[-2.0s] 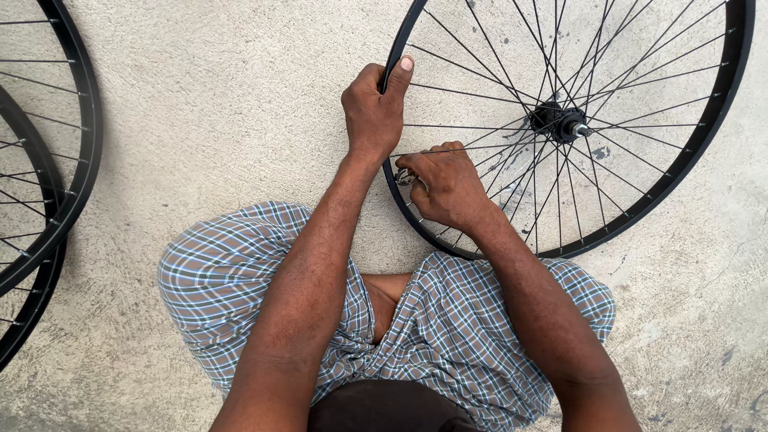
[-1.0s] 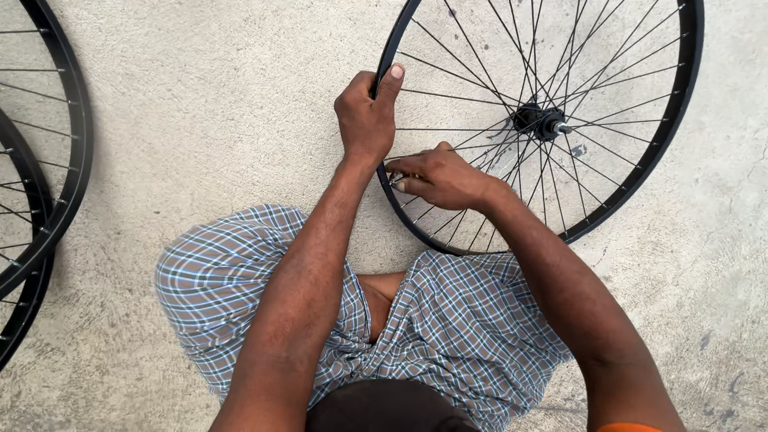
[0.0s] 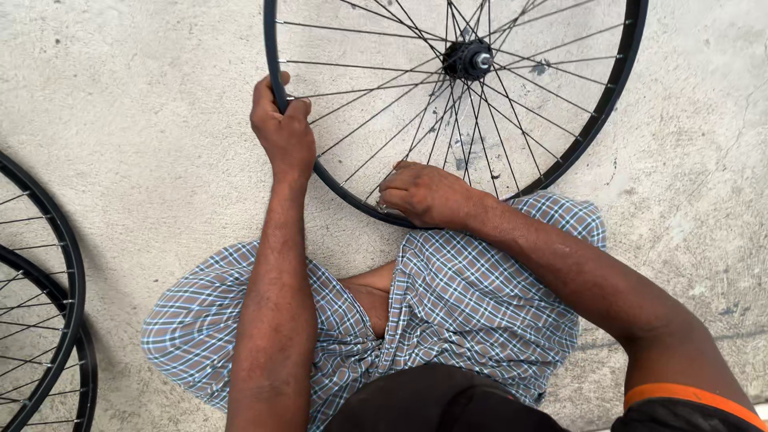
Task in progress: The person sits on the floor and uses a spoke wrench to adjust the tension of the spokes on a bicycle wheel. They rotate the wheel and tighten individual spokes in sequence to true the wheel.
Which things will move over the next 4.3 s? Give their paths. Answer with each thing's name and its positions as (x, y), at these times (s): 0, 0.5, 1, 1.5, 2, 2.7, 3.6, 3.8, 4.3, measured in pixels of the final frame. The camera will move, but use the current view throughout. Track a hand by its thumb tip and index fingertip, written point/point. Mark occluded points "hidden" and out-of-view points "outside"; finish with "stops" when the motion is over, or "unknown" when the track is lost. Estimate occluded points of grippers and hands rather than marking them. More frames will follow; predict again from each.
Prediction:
round metal spoke wrench: (383, 204) (370, 199) (383, 195) (366, 179) (370, 178) (361, 183) (361, 185) (361, 178) (372, 179)
left hand: (302, 102)/(288, 76) (305, 106)/(290, 80) (317, 93)/(299, 65) (307, 64)/(318, 74) (301, 65)/(322, 75) (269, 75)/(304, 86) (262, 78)/(303, 90) (261, 76)/(303, 89) (276, 72)/(315, 80)
right hand: (389, 209)/(388, 203) (379, 195)/(373, 192) (398, 188)/(387, 180) (376, 183)/(366, 174) (379, 196)/(368, 171) (367, 189)/(366, 181) (370, 178)/(367, 179) (374, 192)/(368, 187) (387, 178)/(382, 164)

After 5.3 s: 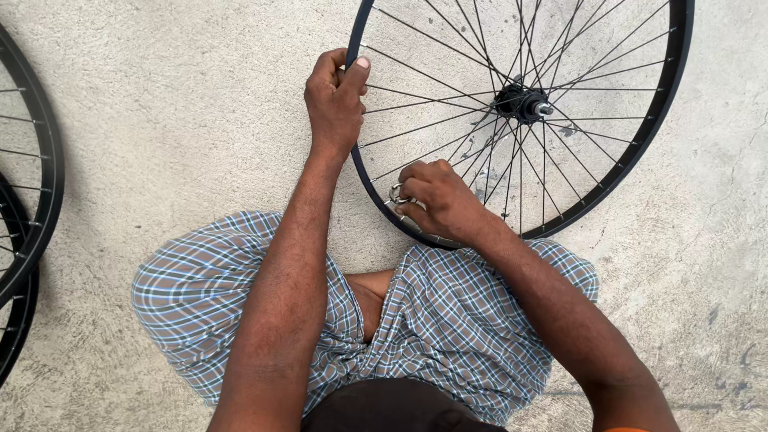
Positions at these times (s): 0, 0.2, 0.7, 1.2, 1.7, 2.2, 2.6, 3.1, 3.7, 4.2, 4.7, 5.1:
round metal spoke wrench: (400, 194) (401, 168) (385, 184) (397, 191) (399, 194) (399, 201) (420, 186) (397, 201) (401, 196) (399, 195) (403, 195) (404, 190)
left hand: (363, 64)/(360, 64) (360, 69)/(358, 67) (366, 67)/(362, 81) (370, 59)/(368, 74) (377, 56)/(374, 74) (379, 60)/(375, 76) (376, 57)/(373, 75) (376, 57)/(373, 77) (379, 56)/(374, 79) (382, 55)/(375, 71) (387, 56)/(382, 73) (385, 56)/(381, 75)
right hand: (396, 209)/(405, 197) (401, 182)/(408, 175) (391, 187)/(382, 176) (396, 203)/(387, 178) (404, 209)/(402, 193) (395, 193)/(404, 193) (411, 192)/(412, 184) (402, 203)/(409, 198) (406, 212)/(398, 189) (410, 190)/(406, 181) (413, 191)/(401, 180) (404, 209)/(396, 191)

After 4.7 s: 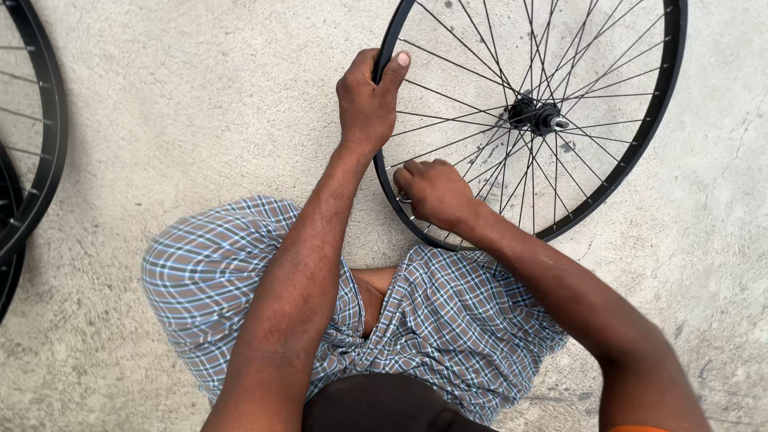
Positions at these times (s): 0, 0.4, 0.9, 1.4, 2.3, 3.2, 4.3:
black spoked bicycle wheel: (534, 115) (532, 115) (532, 117) (526, 115) (532, 117) (514, 118) (526, 118)
round metal spoke wrench: (403, 196) (404, 191) (402, 199) (409, 162) (403, 193) (403, 183) (408, 184)
left hand: (404, 58)/(395, 74) (402, 58)/(394, 76) (399, 58)/(386, 64) (389, 60)/(378, 81) (401, 63)/(389, 79) (364, 67)/(356, 79) (385, 62)/(377, 68)
right hand: (413, 193)/(402, 181) (403, 209)/(395, 191) (405, 193)/(410, 190) (418, 165)/(414, 162) (406, 203)/(400, 182) (395, 195)/(403, 180) (410, 185)/(408, 180)

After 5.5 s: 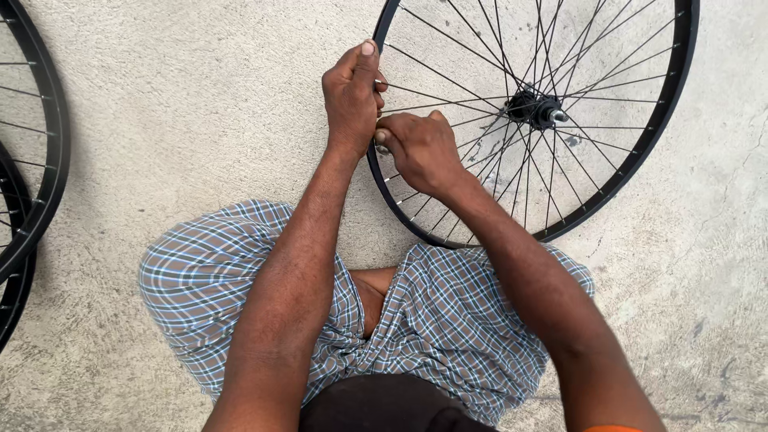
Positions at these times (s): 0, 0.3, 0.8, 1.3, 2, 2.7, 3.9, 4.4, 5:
round metal spoke wrench: (383, 144) (379, 144) (382, 151) (380, 154) (393, 194) (392, 172) (382, 171) (409, 146) (385, 159)
left hand: (367, 50)/(386, 67) (369, 49)/(383, 65) (369, 49)/(380, 68) (374, 46)/(381, 60) (378, 56)/(375, 75) (377, 58)/(374, 73) (376, 51)/(379, 69) (377, 49)/(376, 73) (381, 42)/(371, 76)
right hand: (381, 136)/(387, 139) (379, 139)/(392, 153) (380, 169)/(383, 151) (382, 167)/(377, 148) (387, 198)/(394, 189) (399, 174)/(395, 166) (386, 177)/(382, 161) (408, 162)/(413, 153) (385, 176)/(383, 163)

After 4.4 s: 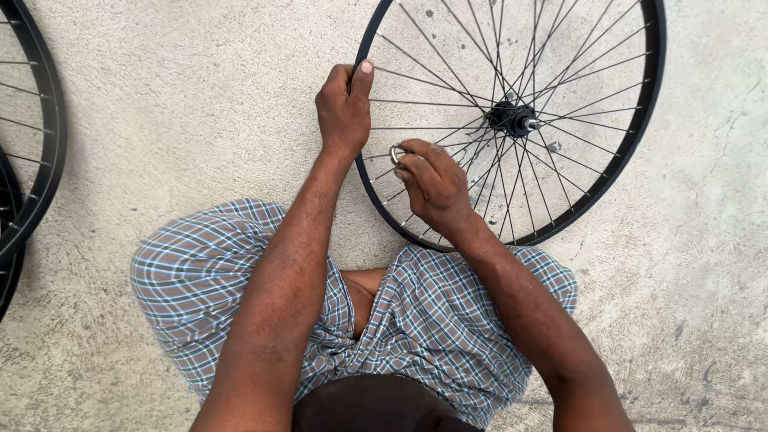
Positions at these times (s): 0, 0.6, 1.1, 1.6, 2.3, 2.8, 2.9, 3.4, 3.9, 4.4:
round metal spoke wrench: (398, 155) (376, 167) (374, 165) (380, 171) (397, 200) (388, 181) (379, 187) (376, 188) (381, 190) (386, 183)
right hand: (398, 170)/(402, 161) (376, 183)/(374, 171) (374, 158)/(388, 165) (383, 184)/(379, 169) (403, 217)/(406, 213) (395, 193)/(390, 183) (383, 196)/(380, 183) (373, 194)/(371, 187) (379, 194)/(371, 185) (384, 179)/(382, 172)

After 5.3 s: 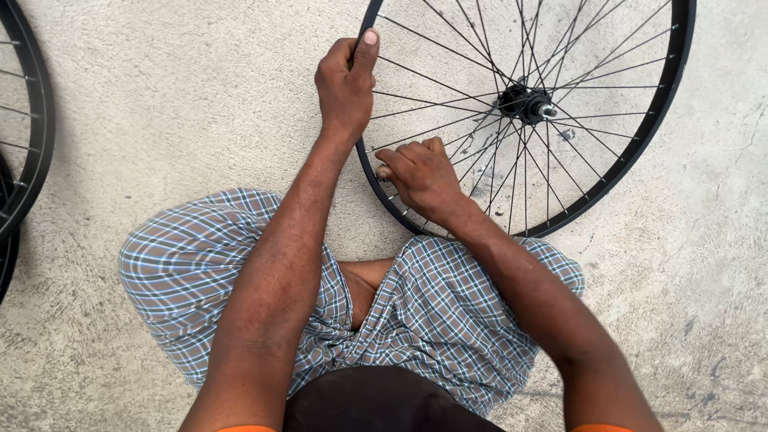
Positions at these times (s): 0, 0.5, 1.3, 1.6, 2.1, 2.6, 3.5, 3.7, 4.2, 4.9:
round metal spoke wrench: (384, 173) (388, 170) (390, 162) (401, 136) (397, 136) (382, 175) (389, 172) (397, 172) (406, 196) (397, 197)
left hand: (373, 38)/(371, 70) (370, 33)/(374, 63) (375, 32)/(375, 56) (376, 31)/(379, 41) (373, 31)/(374, 49) (365, 33)/(367, 54) (374, 37)/(374, 56) stops
right hand: (379, 173)/(380, 158) (384, 188)/(381, 167) (395, 164)/(390, 155) (409, 144)/(411, 136) (397, 151)/(402, 141) (386, 172)/(381, 162) (398, 175)/(391, 170) (395, 195)/(394, 165) (410, 195)/(407, 188) (401, 200)/(401, 197)

